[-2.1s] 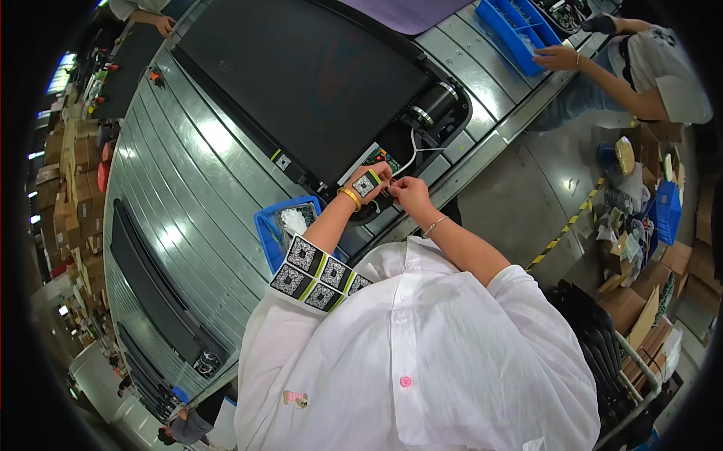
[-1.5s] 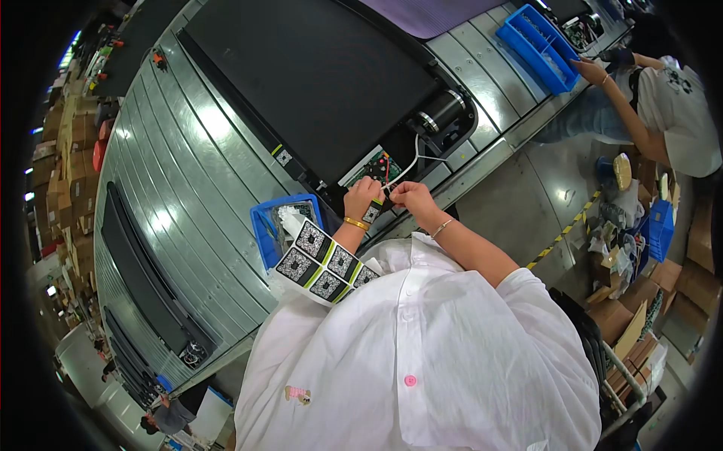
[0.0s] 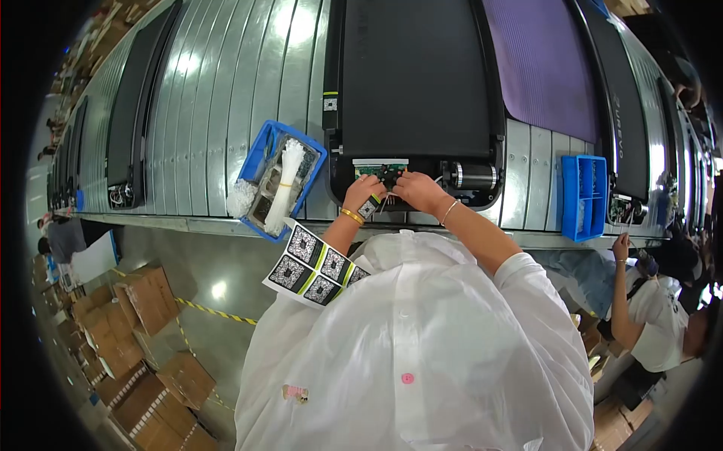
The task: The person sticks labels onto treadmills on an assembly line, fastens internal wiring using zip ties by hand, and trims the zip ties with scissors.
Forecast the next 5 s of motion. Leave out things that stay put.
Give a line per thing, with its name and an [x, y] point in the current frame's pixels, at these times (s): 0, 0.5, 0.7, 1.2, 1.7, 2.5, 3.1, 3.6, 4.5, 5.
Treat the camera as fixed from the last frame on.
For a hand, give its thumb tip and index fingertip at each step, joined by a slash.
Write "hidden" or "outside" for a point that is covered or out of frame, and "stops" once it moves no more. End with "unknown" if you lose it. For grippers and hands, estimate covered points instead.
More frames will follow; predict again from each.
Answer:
blue parts bin with white zip ties: [279, 180] [279, 180] [279, 180] [279, 180] [279, 180] [279, 180] [279, 180] [279, 180] [252, 187] [260, 191]
blue-handled scissors: [271, 147] [271, 147] [271, 147] [271, 147] [271, 147] [271, 147] [271, 147] [271, 147] [281, 158] [288, 165]
small QR label with green stripe: [369, 206] [368, 205] [372, 207] [361, 220] [366, 205] [367, 209] [371, 204] [369, 203] [277, 271] [273, 265]
left hand: [384, 194]/[380, 193] [385, 194]/[381, 191] [388, 196]/[385, 192] [374, 198]/[372, 194] [380, 194]/[374, 190] [384, 193]/[379, 190] [387, 194]/[383, 192] [389, 194]/[386, 191] [284, 242]/[283, 239] [280, 241]/[280, 236]
right hand: [402, 194]/[402, 193] [409, 193]/[406, 192] [406, 194]/[405, 193] [401, 196]/[402, 194] [399, 193]/[402, 190] [406, 194]/[396, 185] [395, 197]/[397, 192] [393, 191]/[396, 190] [262, 156]/[258, 156] [293, 171]/[282, 150]

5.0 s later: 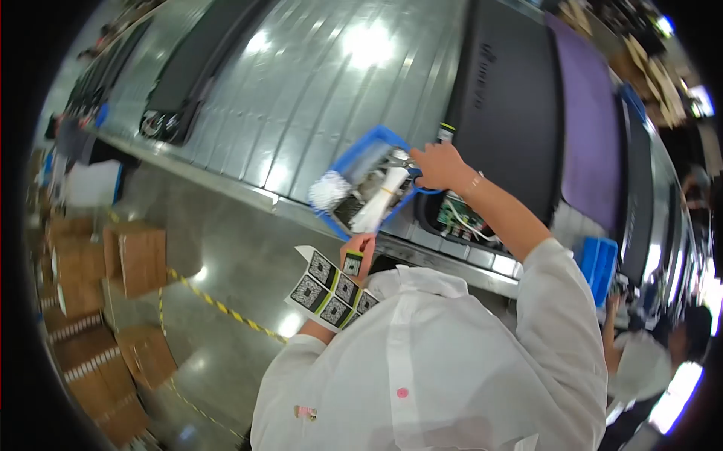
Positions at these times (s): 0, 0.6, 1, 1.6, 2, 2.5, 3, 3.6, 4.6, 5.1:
blue parts bin with white zip ties: [367, 186] [383, 181] [383, 181] [383, 181] [398, 186] [372, 190] [376, 232] [376, 232] [431, 318] [489, 306]
blue-handled scissors: [413, 174] [493, 259] [482, 256] [510, 255] [524, 316] [459, 237] hidden hidden hidden [486, 328]
small QR label with green stripe: [352, 264] [464, 229] [472, 221] [494, 235] [400, 203] [340, 158] [334, 232] [430, 358] [431, 430] [472, 420]
left hand: [371, 241]/[370, 237] [480, 232]/[477, 226] [490, 224]/[485, 219] [506, 238]/[504, 234] [420, 198]/[418, 196] [352, 164]/[348, 160] [354, 225]/[348, 222] [304, 314]/[306, 315] [416, 338]/[414, 335] [482, 412]/[486, 406]
right hand: [419, 181]/[415, 158] [487, 273]/[501, 261] [476, 275]/[486, 263] [506, 268]/[511, 258] [516, 319]/[523, 308] [449, 254]/[460, 239] [360, 227]/[355, 214] [429, 363]/[431, 363] [429, 432]/[430, 432] [476, 423]/[478, 422]

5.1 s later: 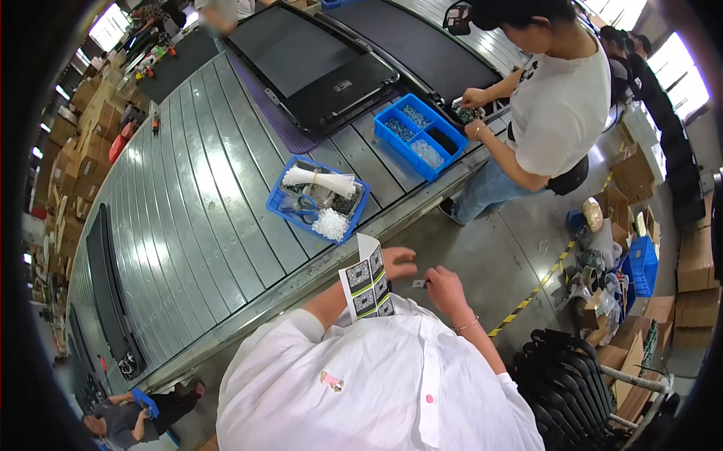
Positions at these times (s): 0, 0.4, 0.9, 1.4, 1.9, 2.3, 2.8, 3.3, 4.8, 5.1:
small QR label with green stripe: [419, 283] [383, 192] [353, 153] [326, 150] [359, 176] [368, 163] [379, 148] [411, 94] [422, 78] [421, 78]
sheet of QR labels: [367, 282] [367, 282] [367, 282] [336, 207] [372, 233] [358, 232] [378, 184] [447, 47] stops
left hand: [407, 263]/[408, 254] [380, 206]/[380, 206] [330, 194]/[327, 186] [345, 221]/[343, 203] [343, 245]/[345, 236] [351, 228]/[348, 224] [366, 214]/[366, 209] [409, 95]/[405, 97] [414, 99]/[409, 99] [424, 92]/[419, 96]
right hand: [430, 281]/[431, 278] [404, 196]/[404, 188] [362, 156]/[364, 156] [346, 178]/[340, 152] [387, 215]/[361, 175] [389, 207]/[355, 188] [409, 177]/[390, 156] [417, 89]/[418, 89] [426, 75]/[428, 75] [425, 77]/[426, 77]

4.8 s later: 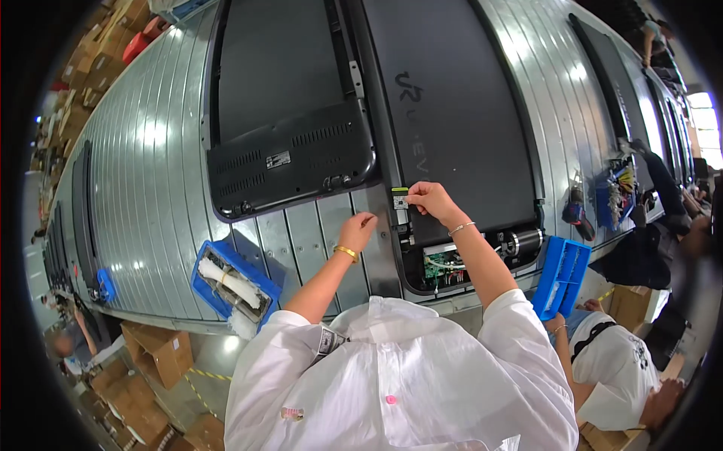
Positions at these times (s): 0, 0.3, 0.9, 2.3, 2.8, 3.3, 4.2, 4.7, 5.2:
left hand: [374, 218]/[371, 209] [395, 214]/[386, 213] [396, 220]/[386, 219] [380, 205]/[384, 212] [395, 200]/[384, 205] [395, 201]/[383, 204] [399, 210]/[383, 205] [397, 201]/[383, 203] [405, 214]/[384, 207]
right hand: [409, 196]/[411, 197] [405, 198]/[407, 199] [404, 199]/[407, 199] [400, 194]/[403, 194] [400, 193]/[404, 194] [399, 189]/[404, 190] [399, 188]/[401, 186] [400, 187]/[402, 184] [402, 193]/[403, 191]

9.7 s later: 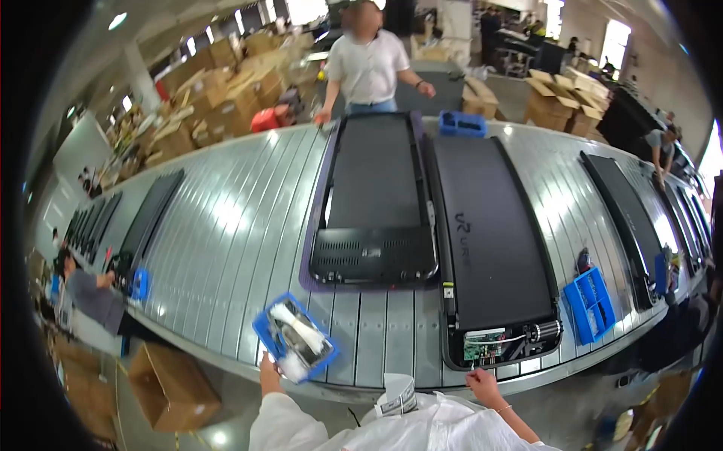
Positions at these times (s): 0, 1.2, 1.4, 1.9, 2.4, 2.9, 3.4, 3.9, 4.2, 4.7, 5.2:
blue parts bin with white zip ties: [296, 337] [386, 343] stops
white zip tie: hidden hidden hidden [519, 358] [539, 362] [524, 351] stops
left hand: [264, 350]/[273, 350] [379, 340]/[376, 328] [379, 340]/[376, 329] [385, 329]/[383, 322] [517, 331]/[521, 327] [514, 346]/[512, 350] [522, 334]/[521, 332] [519, 354]/[517, 349] stops
right hand: [469, 377]/[469, 377] [415, 321]/[417, 320] [421, 321]/[422, 320] [529, 374]/[528, 377] [547, 371]/[547, 375] [527, 353]/[527, 358] [521, 354]/[524, 356] [530, 352]/[531, 352] stops

